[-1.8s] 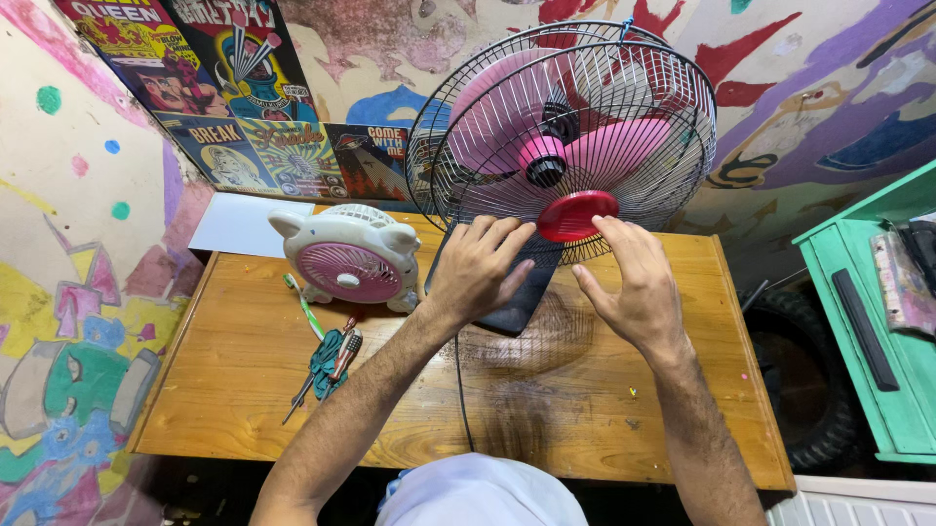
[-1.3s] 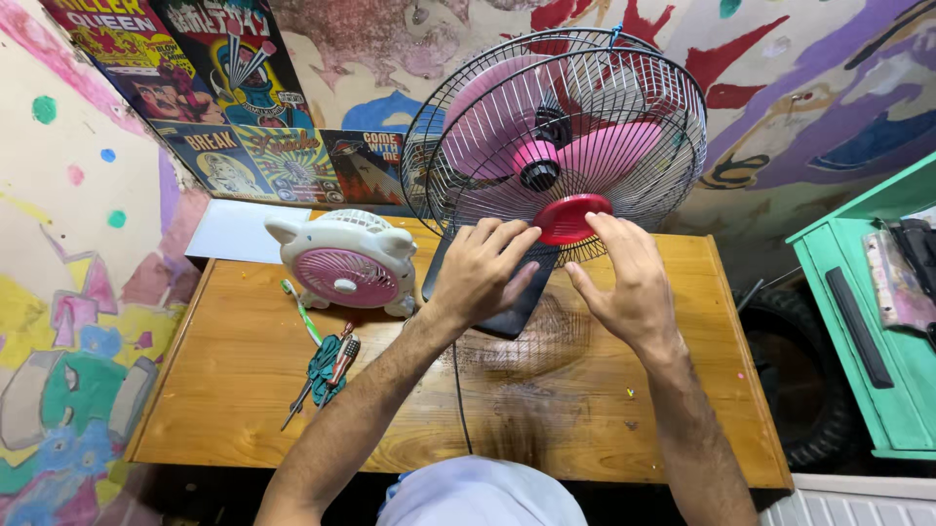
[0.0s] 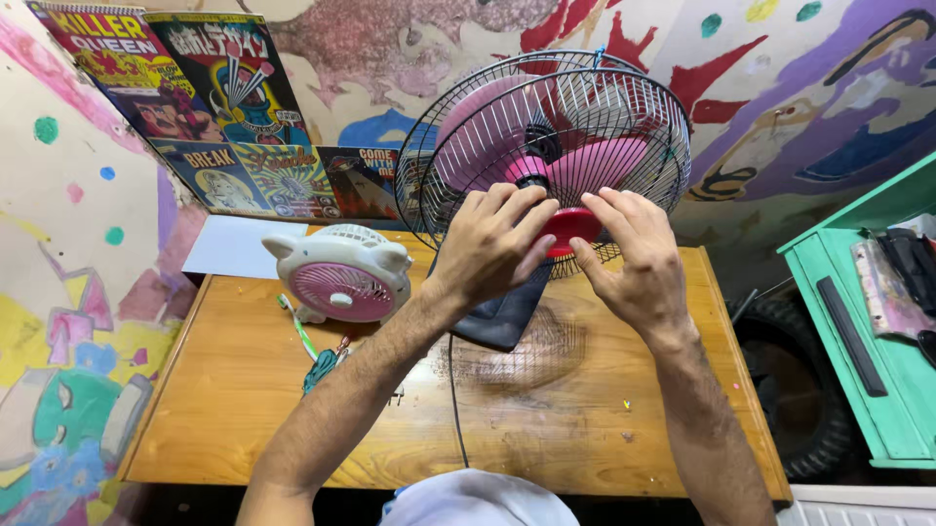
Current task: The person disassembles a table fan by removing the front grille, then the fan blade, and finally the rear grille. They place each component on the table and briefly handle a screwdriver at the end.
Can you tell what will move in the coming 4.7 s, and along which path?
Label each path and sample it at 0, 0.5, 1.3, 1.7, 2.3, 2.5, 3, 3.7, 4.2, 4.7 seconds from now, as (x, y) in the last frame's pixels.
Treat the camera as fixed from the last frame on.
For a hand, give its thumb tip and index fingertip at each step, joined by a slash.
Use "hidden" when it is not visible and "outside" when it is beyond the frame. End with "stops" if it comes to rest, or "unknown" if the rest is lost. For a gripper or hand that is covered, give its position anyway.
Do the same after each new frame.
black wire front grille with red center cap: (563, 187) (560, 174) (563, 179) (565, 170) (573, 169) (570, 170) (569, 174) (564, 170) stops
left hand: (550, 243)/(551, 201) (570, 155)/(568, 113) (598, 111)/(585, 68) (616, 117)/(591, 51) (619, 125)/(594, 52) (618, 127)/(593, 53) (620, 131)/(591, 61) (619, 131)/(594, 52) (617, 130)/(585, 60) (614, 131)/(591, 60)
right hand: (576, 241)/(589, 196) (605, 148)/(616, 105) (627, 60)/(625, 28) (613, 51)/(604, 29) (613, 56)/(607, 45) (613, 53)/(608, 50) (615, 47)/(618, 41) (613, 58)/(609, 61) (605, 54)/(633, 51) (610, 68)/(624, 63)

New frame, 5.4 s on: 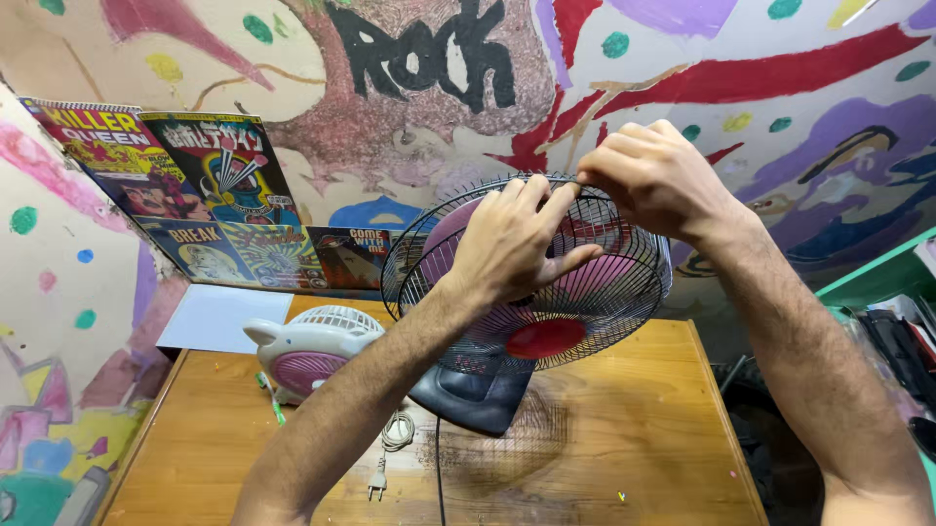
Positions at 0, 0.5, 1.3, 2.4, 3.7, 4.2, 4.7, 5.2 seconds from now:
black wire front grille with red center cap: (541, 289) (541, 290) (545, 292) (541, 294) (536, 297) (534, 300) (539, 304) (538, 322)
blue twist tie: (581, 180) (586, 182) (590, 183) (598, 183) (587, 191) (583, 194) (589, 199) (590, 222)
left hand: (597, 256)/(571, 184) (597, 253)/(574, 187) (599, 258)/(576, 191) (599, 264)/(580, 198) (602, 264)/(572, 194) (600, 265)/(568, 196) (605, 270)/(581, 195) (600, 287)/(582, 220)
right hand: (585, 182)/(591, 175) (582, 163)/(585, 163) (601, 184)/(602, 173) (601, 173)/(605, 164) (625, 207)/(599, 199) (590, 204)/(590, 200) (603, 207)/(595, 198) (605, 210)/(597, 201)

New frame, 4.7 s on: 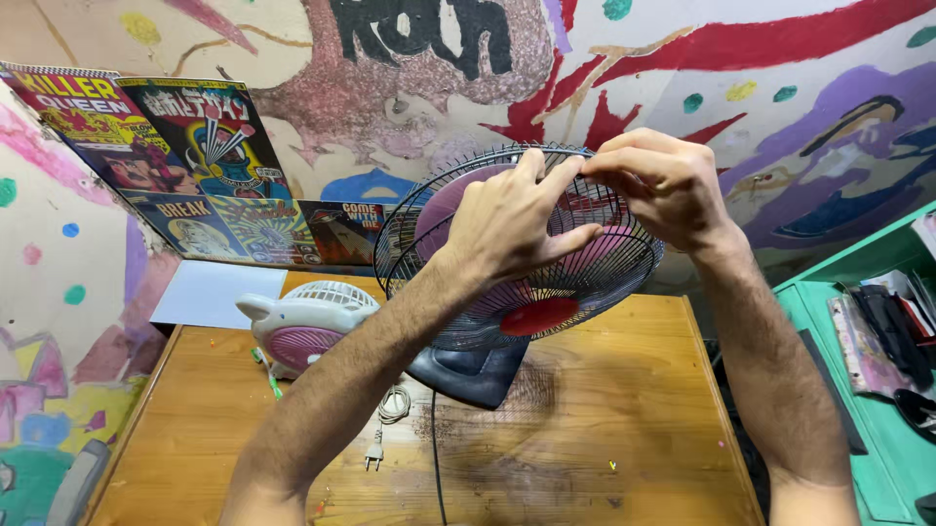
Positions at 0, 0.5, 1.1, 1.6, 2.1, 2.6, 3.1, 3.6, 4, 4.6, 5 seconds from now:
black wire front grille with red center cap: (532, 272) (532, 290) (563, 324) (626, 364) (653, 387) (641, 398) (651, 402) (649, 397) (651, 392) (651, 376) (652, 379)
blue twist tie: (584, 164) (585, 187) (603, 226) (695, 273) (751, 309) (729, 333) (722, 328) (702, 324) (691, 324) hidden hidden
left hand: (599, 236)/(576, 160) (594, 254)/(576, 186) (610, 284)/(582, 181) (652, 324)/(608, 294) (684, 352)/(634, 328) (646, 345)/(609, 343) (631, 331)/(605, 352) (627, 326)/(610, 342) (628, 324)/(616, 333) (634, 324)/(595, 311) (634, 326)/(593, 306)
right hand: (598, 172)/(589, 162) (599, 175)/(592, 165) (610, 222)/(608, 201) (709, 262)/(705, 246) (764, 315)/(768, 301) (740, 338)/(743, 330) (726, 333)/(729, 325) (707, 326)/(708, 322) (696, 328)/(696, 323) (688, 327)/(687, 322) (688, 327)/(688, 322)

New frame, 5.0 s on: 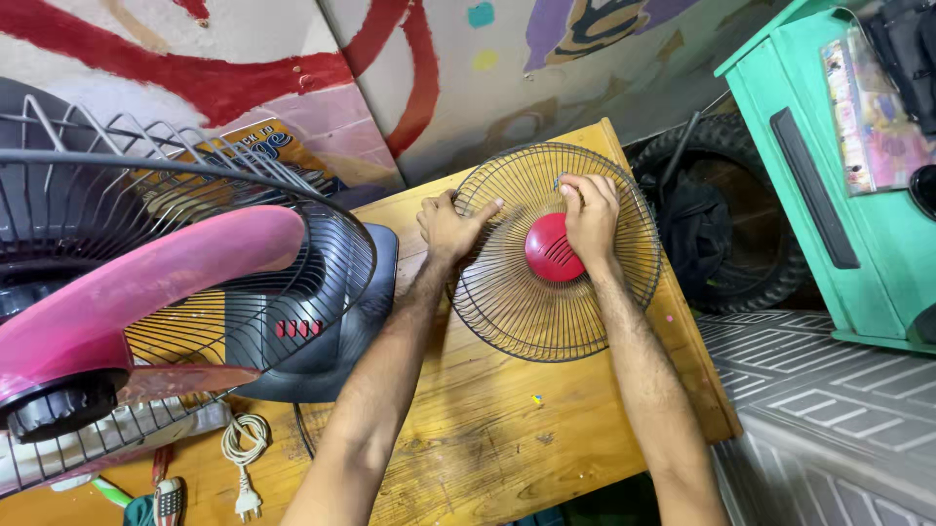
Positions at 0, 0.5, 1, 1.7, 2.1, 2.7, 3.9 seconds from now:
left hand: (501, 206)/(450, 190) (499, 208)/(449, 193) (532, 242)/(506, 195) (558, 267)/(543, 217) (561, 267)/(546, 217) (564, 267)/(549, 217) (548, 297)/(547, 248)
right hand: (565, 187)/(564, 179) (568, 187)/(568, 179) (624, 207)/(630, 196) (626, 209)/(629, 197) (624, 220)/(628, 207) (621, 224)/(625, 220) (581, 237)/(590, 224)

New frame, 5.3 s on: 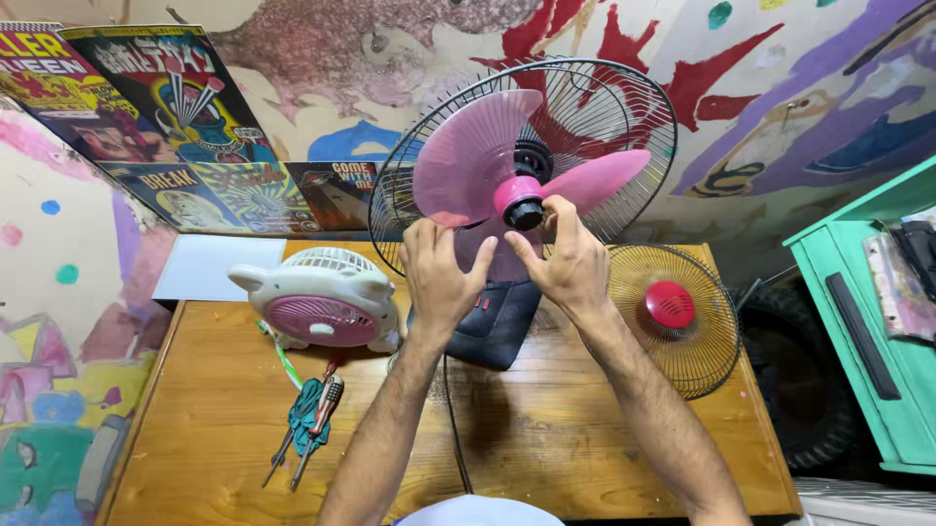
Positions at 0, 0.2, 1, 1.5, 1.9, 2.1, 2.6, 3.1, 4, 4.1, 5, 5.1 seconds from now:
left hand: (492, 242)/(463, 223) (494, 232)/(475, 220) (486, 215)/(481, 228) (486, 216)/(480, 225) (486, 215)/(480, 225) (485, 214)/(480, 226) (490, 213)/(483, 221) stops
right hand: (509, 237)/(548, 202) (503, 231)/(540, 197) (503, 235)/(518, 212) (508, 239)/(514, 217) (522, 236)/(510, 216) (528, 233)/(511, 215) (517, 236)/(517, 229) (508, 227)/(535, 215) (508, 228)/(545, 210) (506, 246)/(530, 204) (511, 236)/(524, 213) (510, 233)/(527, 211)

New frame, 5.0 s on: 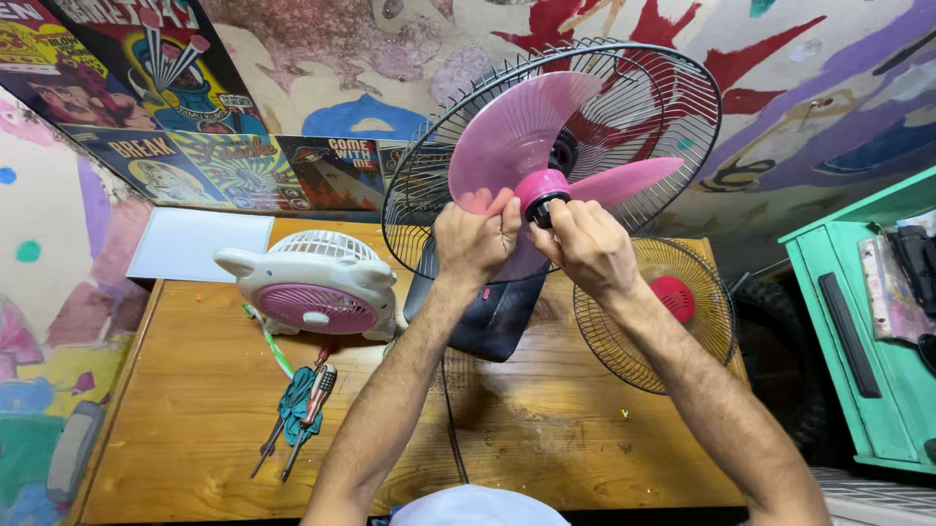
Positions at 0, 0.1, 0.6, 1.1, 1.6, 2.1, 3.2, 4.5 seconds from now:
right hand: (535, 227)/(553, 204) (534, 224)/(555, 202) (536, 214)/(570, 210) (567, 201)/(559, 213) (533, 238)/(568, 203) (528, 226)/(570, 213) (577, 195)/(537, 234) (528, 221)/(572, 223)

